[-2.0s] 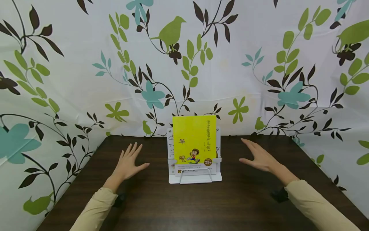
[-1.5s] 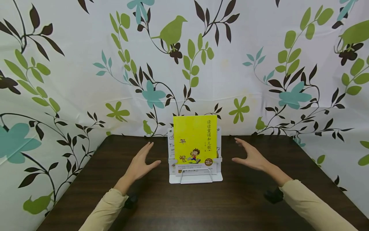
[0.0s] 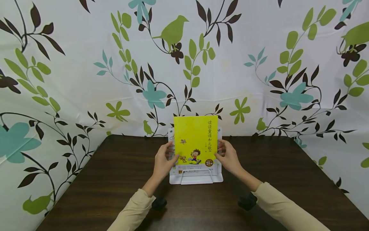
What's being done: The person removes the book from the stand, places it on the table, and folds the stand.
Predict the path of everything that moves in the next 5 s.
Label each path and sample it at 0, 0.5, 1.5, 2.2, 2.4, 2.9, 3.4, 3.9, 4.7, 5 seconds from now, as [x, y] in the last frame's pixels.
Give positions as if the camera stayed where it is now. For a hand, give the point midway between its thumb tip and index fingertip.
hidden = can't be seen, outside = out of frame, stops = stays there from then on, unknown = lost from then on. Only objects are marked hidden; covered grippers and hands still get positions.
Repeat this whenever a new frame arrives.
yellow children's book: [196, 146] [196, 146] [196, 146] [196, 146] [196, 146] [196, 144] [195, 138] [196, 131] [199, 127] [202, 129]
left hand: [174, 150] [175, 150] [174, 151] [174, 151] [174, 150] [173, 149] [173, 142] [173, 136] [175, 132] [179, 134]
right hand: [216, 148] [216, 148] [215, 149] [214, 149] [214, 149] [214, 147] [214, 140] [215, 133] [219, 129] [223, 131]

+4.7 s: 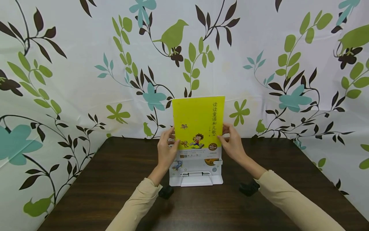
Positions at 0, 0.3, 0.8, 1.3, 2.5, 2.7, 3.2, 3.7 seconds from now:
yellow children's book: [198, 128] [202, 130] [212, 139] [226, 151] [250, 171] [251, 173] [252, 176] [252, 179]
left hand: [175, 133] [179, 136] [190, 146] [203, 155] [229, 172] [230, 174] [233, 179] [233, 184]
right hand: [219, 131] [222, 132] [234, 137] [246, 148] [271, 171] [272, 174] [273, 177] [272, 181]

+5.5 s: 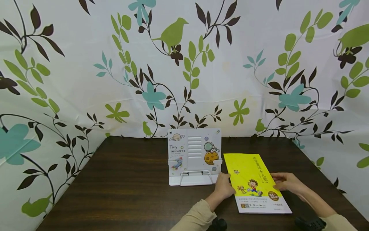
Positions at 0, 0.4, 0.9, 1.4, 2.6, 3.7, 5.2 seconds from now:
left hand: [233, 187] [235, 184] [216, 169] [165, 151] [167, 152] [167, 164] [169, 150]
right hand: [274, 183] [273, 176] [262, 164] [237, 157] [219, 152] [215, 148] [213, 158]

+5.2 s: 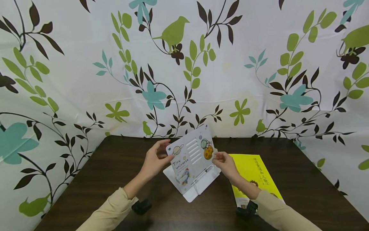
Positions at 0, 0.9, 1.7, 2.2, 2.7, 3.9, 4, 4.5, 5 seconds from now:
left hand: [170, 150] [168, 150] [168, 154] [172, 158] [180, 161] [173, 169] [173, 173] [175, 178] [175, 177]
right hand: [214, 159] [201, 176] [199, 174] [199, 170] [201, 167] [198, 164] [196, 165] [191, 168] [190, 168]

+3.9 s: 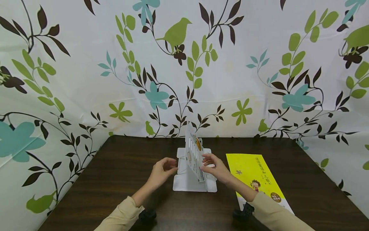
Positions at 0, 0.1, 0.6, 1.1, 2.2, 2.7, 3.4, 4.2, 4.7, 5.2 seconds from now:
left hand: [175, 168] [175, 172] [177, 177] [178, 176] [178, 176] [178, 176] [178, 176] [179, 176] [176, 173] [178, 159]
right hand: [200, 163] [198, 165] [193, 167] [192, 167] [203, 165] [203, 166] [203, 166] [202, 167] [198, 169] [192, 171]

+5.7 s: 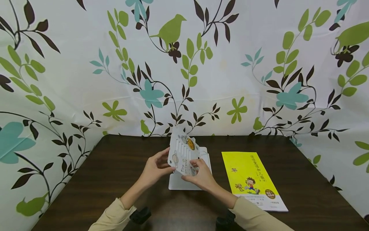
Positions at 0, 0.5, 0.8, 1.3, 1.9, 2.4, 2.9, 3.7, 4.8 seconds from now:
white folding book stand: [187, 159] [185, 160] [183, 161] [181, 165] stops
left hand: [171, 159] [167, 162] [161, 167] [156, 175] [152, 183] stops
right hand: [184, 171] [186, 174] [190, 179] [192, 183] [191, 185] [191, 185] [203, 173] [204, 177] [187, 187]

